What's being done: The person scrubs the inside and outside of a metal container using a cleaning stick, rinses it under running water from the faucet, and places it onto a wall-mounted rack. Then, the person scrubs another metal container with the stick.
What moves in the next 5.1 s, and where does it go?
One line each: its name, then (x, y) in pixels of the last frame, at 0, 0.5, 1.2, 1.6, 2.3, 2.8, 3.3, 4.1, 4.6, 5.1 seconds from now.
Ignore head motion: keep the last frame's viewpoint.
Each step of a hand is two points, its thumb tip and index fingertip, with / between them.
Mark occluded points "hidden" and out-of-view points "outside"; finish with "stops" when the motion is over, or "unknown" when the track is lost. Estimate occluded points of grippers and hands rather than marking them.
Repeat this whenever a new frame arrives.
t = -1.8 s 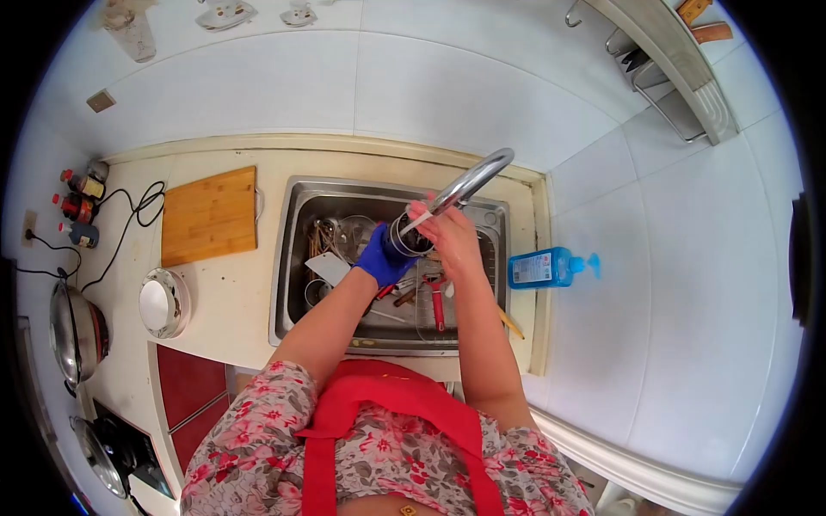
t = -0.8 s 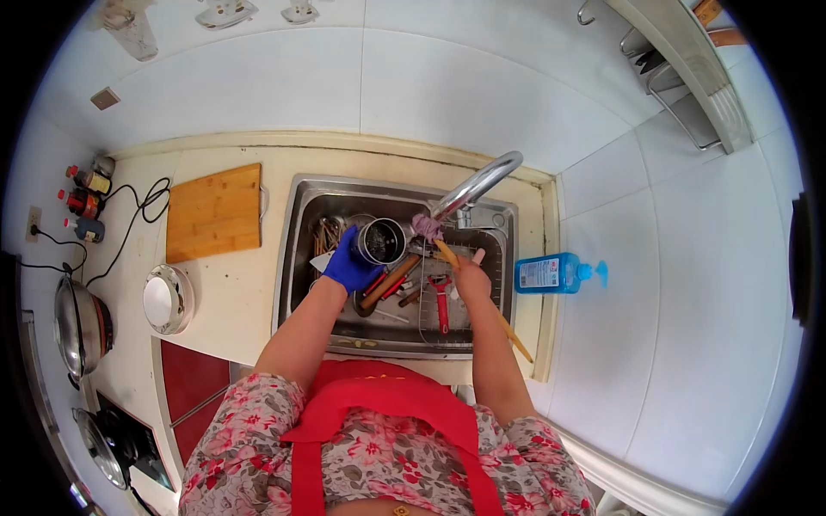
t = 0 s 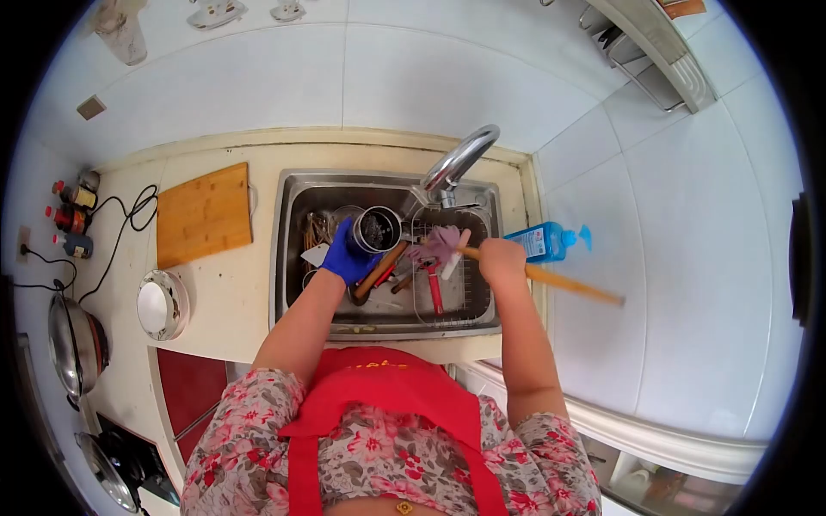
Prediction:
cylindrical metal container: (376, 230) (390, 236) (439, 230) (395, 223) (360, 237) (371, 236) (368, 252) (361, 241) (352, 235) (353, 233)
long tapered wooden stick: (536, 273) (548, 275) (561, 315) (502, 275) (488, 270) (462, 276) (471, 279) (464, 283) (465, 275) (457, 270)
left hand: (355, 224)/(376, 218) (393, 231)/(408, 228) (420, 213)/(440, 215) (373, 205)/(393, 205) (336, 219)/(363, 216) (344, 220)/(368, 222) (346, 227)/(358, 232) (344, 228)/(356, 225) (326, 219)/(350, 217) (327, 214)/(354, 211)
right hand: (489, 254)/(490, 257) (500, 251)/(498, 253) (535, 289)/(534, 269) (447, 247)/(438, 234) (425, 259)/(414, 241) (394, 254)/(395, 243) (401, 266)/(393, 258) (393, 266)/(377, 255) (403, 261)/(389, 252) (390, 250)/(381, 238)

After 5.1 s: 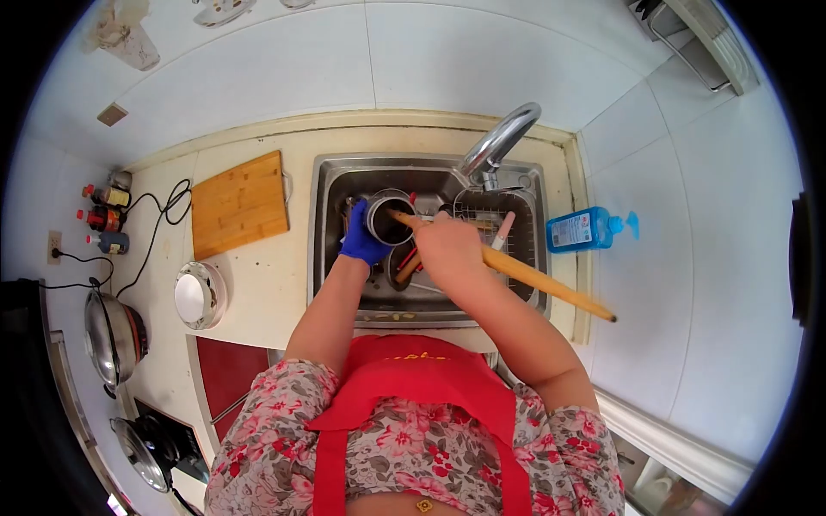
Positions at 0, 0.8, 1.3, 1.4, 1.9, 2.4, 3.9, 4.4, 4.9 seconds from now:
cylindrical metal container: (390, 219) (395, 226) (388, 224) (388, 217) (383, 224) (373, 213) (394, 219) (395, 225) (386, 220)
long tapered wooden stick: (498, 261) (493, 264) (502, 266) (496, 266) (503, 256) (481, 257) (486, 274) (492, 270) (504, 273)
left hand: (362, 200)/(391, 197) (367, 205)/(392, 207) (363, 203)/(387, 202) (363, 202)/(386, 200) (358, 201)/(384, 199) (348, 202)/(371, 195) (373, 199)/(401, 200) (366, 204)/(391, 205) (359, 204)/(383, 199)
right hand: (427, 239)/(418, 226) (422, 243)/(412, 231) (425, 252)/(421, 243) (418, 243)/(414, 234) (423, 239)/(421, 229) (424, 236)/(413, 223) (421, 246)/(406, 227) (426, 244)/(419, 229) (432, 249)/(422, 232)

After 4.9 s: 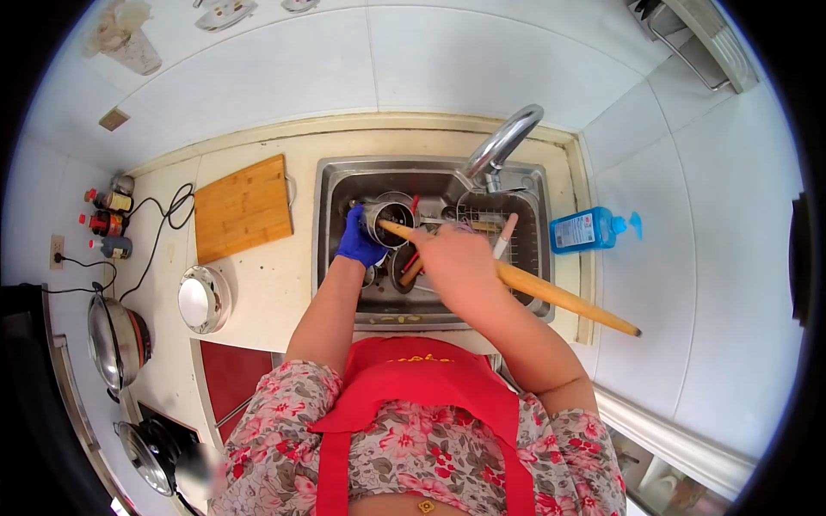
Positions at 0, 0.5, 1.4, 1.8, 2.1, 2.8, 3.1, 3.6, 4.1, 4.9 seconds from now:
cylindrical metal container: (390, 223) (389, 228) (388, 214) (379, 218) (369, 219) (406, 221) (408, 222) (410, 221) (393, 216) (392, 211)
long tapered wooden stick: (508, 275) (489, 271) (497, 262) (501, 260) (498, 259) (502, 247) (502, 247) (502, 247) (502, 247) (489, 257)
left hand: (363, 207)/(387, 202) (362, 210)/(390, 210) (357, 203)/(375, 203) (352, 200)/(369, 198) (340, 202)/(359, 196) (378, 202)/(404, 201) (387, 202)/(409, 204) (402, 204)/(416, 208) (368, 195)/(391, 194) (371, 193)/(387, 194)
right hand: (437, 251)/(427, 235) (424, 253)/(409, 238) (433, 238)/(425, 225) (450, 240)/(440, 231) (460, 244)/(448, 230) (459, 228)/(453, 216) (420, 237)/(416, 226) (409, 250)/(399, 230) (463, 235)/(462, 212) (455, 246)/(441, 227)

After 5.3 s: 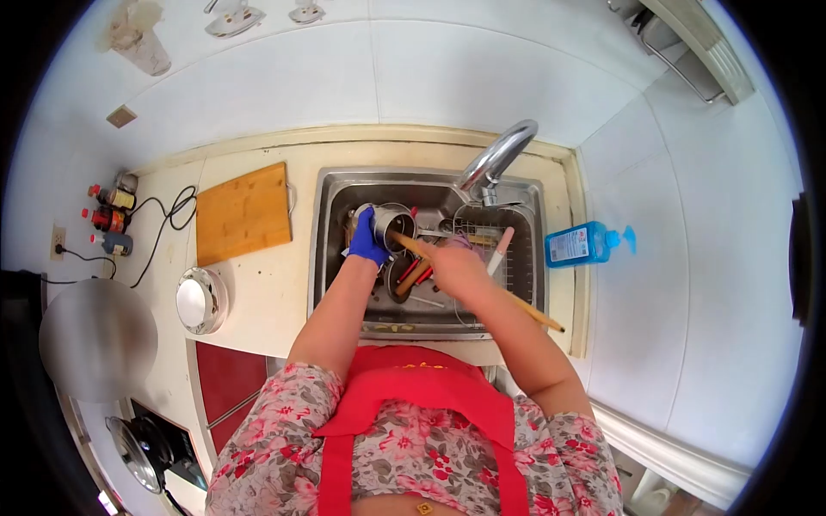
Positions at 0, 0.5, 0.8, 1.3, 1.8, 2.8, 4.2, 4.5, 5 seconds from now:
cylindrical metal container: (388, 226) (375, 210) (396, 186) (388, 189) (396, 215) (430, 206) (424, 211) (425, 211) (431, 223)
long tapered wooden stick: (478, 279) (486, 276) (505, 279) (508, 269) stops
left hand: (367, 206)/(383, 206) (380, 199)/(351, 193) (418, 197)/(384, 168) (395, 184)/(362, 170) (409, 221)/(411, 208) (406, 191)/(429, 190) (413, 220)/(411, 202) (411, 222)/(404, 207) (411, 220)/(435, 220)
right hand: (439, 265)/(424, 246) (453, 265)/(443, 248) (493, 273)/(489, 254) (500, 273)/(503, 250) (500, 267)/(500, 247) (454, 228)/(456, 214) (440, 202)/(418, 204) (429, 211)/(415, 214) (413, 249)/(440, 225)

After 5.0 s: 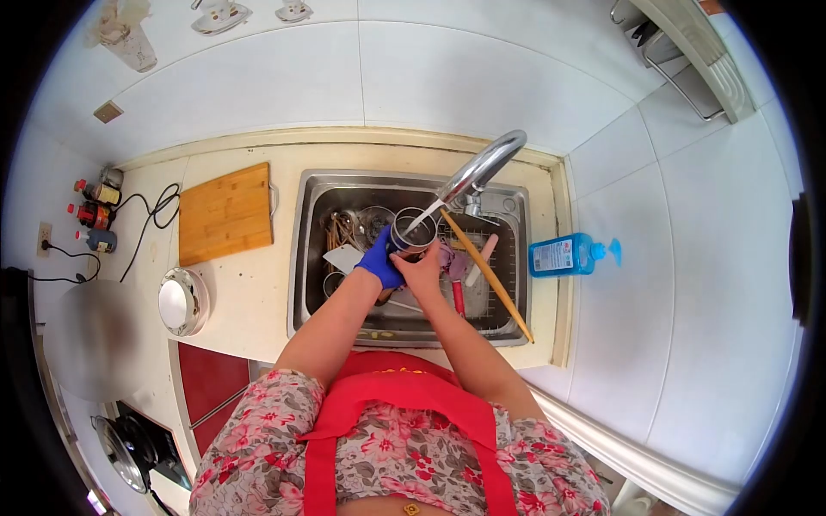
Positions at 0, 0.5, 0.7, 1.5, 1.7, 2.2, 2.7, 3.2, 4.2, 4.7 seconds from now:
cylindrical metal container: (413, 231) (400, 242) (402, 244) (391, 245) (398, 246) (378, 232) (385, 238) (381, 243) (377, 249) (368, 236)
long tapered wooden stick: (489, 275) (489, 275) (480, 277) (444, 293) (449, 288) (465, 288) (463, 285) (466, 273) (462, 282) (470, 280)
purple cleaning cloth: (453, 262) (453, 262) (453, 262) (445, 246) (421, 230) (373, 233) (378, 241) stops
left hand: (393, 227)/(417, 227) (387, 224)/(407, 222) (383, 228)/(403, 223) (396, 239)/(405, 236) (411, 249)/(414, 241) (362, 220)/(379, 215) (362, 222)/(384, 221) (361, 226)/(383, 227) (362, 226)/(375, 230) (359, 219)/(364, 220)
right hand: (394, 257)/(422, 234) (460, 255)/(469, 236) (486, 270)/(488, 259) (450, 262)/(450, 256) (438, 243)/(434, 236) (458, 288)/(461, 273) (416, 264)/(407, 249) (421, 255)/(408, 245) (418, 264)/(404, 252) (422, 259)/(411, 249)

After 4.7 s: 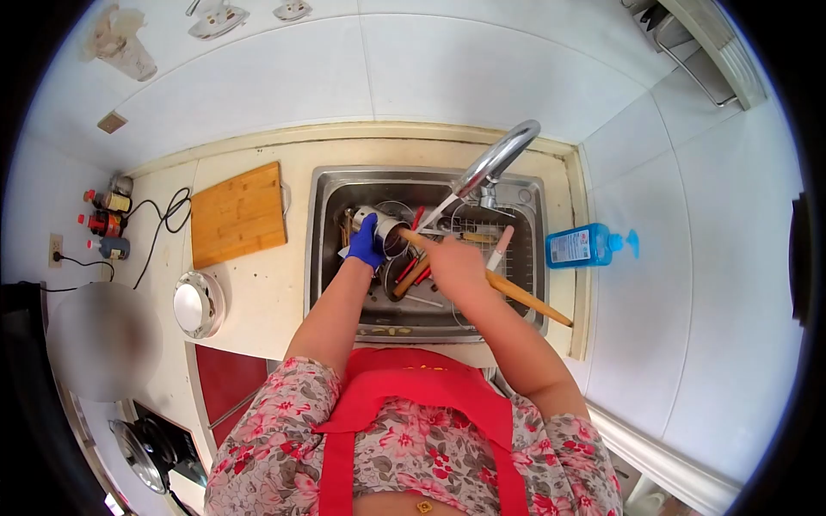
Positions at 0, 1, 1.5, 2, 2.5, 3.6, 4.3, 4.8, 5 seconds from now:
cylindrical metal container: (382, 232) (391, 236) (396, 240) (395, 239) (394, 240) (411, 235) (412, 241) (411, 236) (404, 230)
purple cleaning cloth: (394, 241) hidden hidden (398, 241) hidden hidden (412, 242) (412, 236) hidden
left hand: (373, 215)/(378, 216) (371, 215)/(389, 219) (377, 220)/(395, 222) (379, 217)/(389, 221) (378, 218)/(398, 223) (418, 237)/(424, 235) (422, 245)/(428, 244) (403, 219)/(419, 221) (396, 213)/(412, 218)
right hand: (438, 255)/(427, 245) (432, 256)/(414, 238) (426, 263)/(416, 258) (431, 258)/(418, 244) (429, 256)/(412, 246) (445, 254)/(445, 254) (445, 258)/(444, 255) (445, 249)/(445, 247) (447, 262)/(445, 258)

